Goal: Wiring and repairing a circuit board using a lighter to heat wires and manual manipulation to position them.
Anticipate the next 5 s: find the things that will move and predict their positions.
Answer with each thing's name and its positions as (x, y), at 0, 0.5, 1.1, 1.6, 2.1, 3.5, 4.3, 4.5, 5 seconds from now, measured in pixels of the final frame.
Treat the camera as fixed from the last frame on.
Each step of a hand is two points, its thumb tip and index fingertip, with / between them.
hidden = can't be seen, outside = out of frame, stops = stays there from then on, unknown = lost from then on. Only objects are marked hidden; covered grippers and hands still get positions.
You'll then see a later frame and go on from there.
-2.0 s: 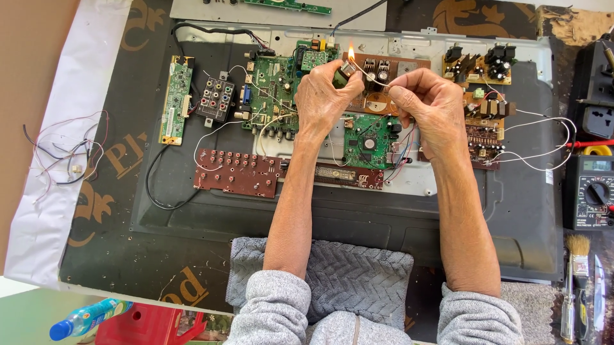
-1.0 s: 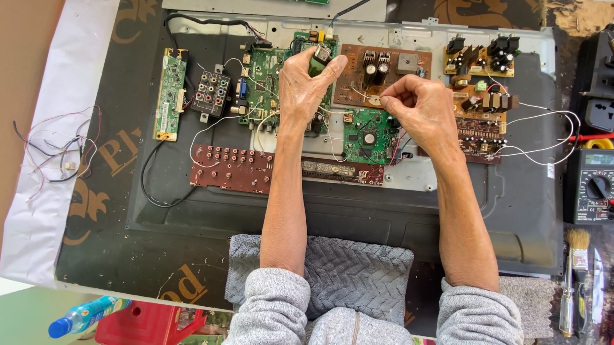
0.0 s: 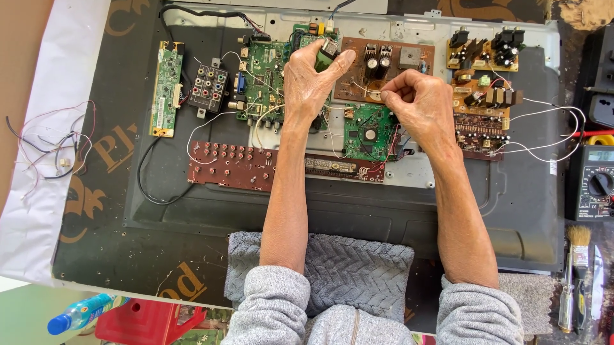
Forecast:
green lighter: (325, 57) (325, 57) (325, 57) (326, 58) (326, 58) (328, 58) (359, 95) (349, 75) (319, 46)
left hand: (351, 52)/(322, 39) (351, 53)/(323, 39) (351, 54)/(323, 39) (351, 54)/(323, 38) (352, 55)/(324, 38) (354, 55)/(325, 39) (383, 113)/(366, 110) (372, 87)/(363, 87) (332, 46)/(330, 49)
right hand: (386, 94)/(383, 98) (384, 93)/(382, 97) (383, 96)/(380, 99) (385, 97)/(381, 99) (385, 98)/(381, 100) (383, 100)/(379, 97) (381, 97)/(375, 90) stops

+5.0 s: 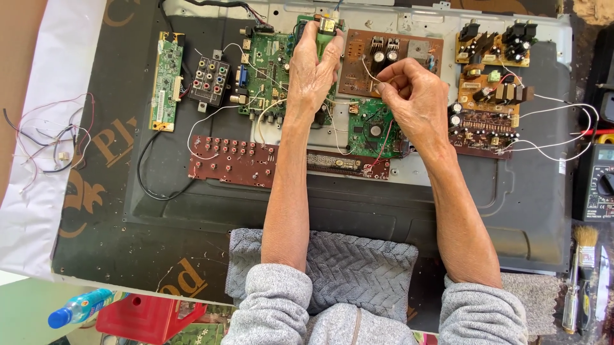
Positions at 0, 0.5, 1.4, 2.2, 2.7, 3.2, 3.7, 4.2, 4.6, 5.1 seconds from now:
green lighter: (324, 37) (329, 48) (332, 48) (333, 49) (334, 48) (338, 51) (336, 53) (343, 56) stops
short white wire: (369, 73) (381, 50) (381, 50) (378, 50) (377, 48) (370, 54) (375, 50) (367, 57) stops
left hand: (338, 37)/(336, 40) (352, 39)/(330, 39) (355, 37)/(333, 43) (354, 37)/(342, 50) (358, 38)/(332, 53) (354, 46)/(337, 34) (353, 43)/(339, 61) (353, 56)/(347, 67) (358, 59)/(343, 69) (356, 63)/(341, 72)
right hand: (383, 85)/(379, 82) (396, 70)/(392, 66) (399, 71)/(394, 66) (395, 71)/(392, 67) (395, 71)/(392, 68) (389, 75)/(385, 71) (392, 73)/(389, 69) (385, 75)/(382, 73) stops

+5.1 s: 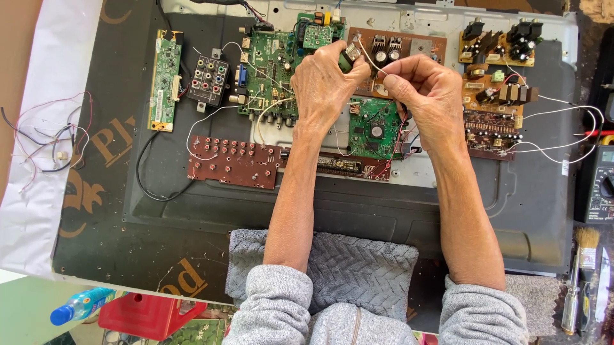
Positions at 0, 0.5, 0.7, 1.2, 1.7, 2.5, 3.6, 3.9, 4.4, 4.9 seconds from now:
green lighter: (346, 60) (347, 60) (347, 60) (341, 62) (339, 51) (321, 40) (301, 52) hidden hidden hidden
short white wire: (368, 58) (369, 59) (370, 57) (371, 62) (369, 71) (366, 75) (357, 52) (356, 57) (354, 65) (351, 73)
left hand: (358, 64)/(343, 73) (357, 64)/(344, 73) (357, 64)/(347, 62) (352, 66)/(335, 76) (357, 50)/(335, 54) (343, 31)/(337, 20) (331, 32)/(327, 38) (329, 39)/(321, 46) (317, 60)/(311, 69) (322, 43)/(314, 58)
right hand: (387, 76)/(383, 76) (386, 76)/(383, 76) (387, 75)/(384, 75) (385, 79)/(382, 78) (384, 85)/(386, 85) (382, 87)/(381, 86) (373, 63)/(365, 64) (368, 64)/(361, 61) unknown

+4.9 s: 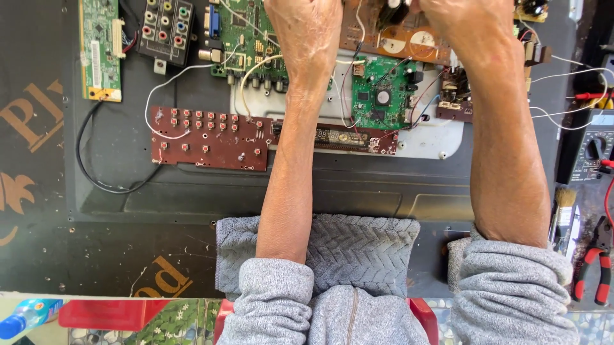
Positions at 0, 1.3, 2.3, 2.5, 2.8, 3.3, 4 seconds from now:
green lighter: hidden (585, 197) (571, 210) stops
short white wire: (361, 21) hidden (359, 16) (365, 0) outside (368, 0) (376, 13)
left hand: outside outside (330, 6)/outside outside outside (382, 41)/(372, 10) (368, 31)/(369, 11)
right hand: outside (601, 192)/outside (422, 35)/(416, 33) (385, 33)/(368, 23) (369, 28)/(361, 17) (568, 101)/(567, 100) (550, 264)/(560, 267)

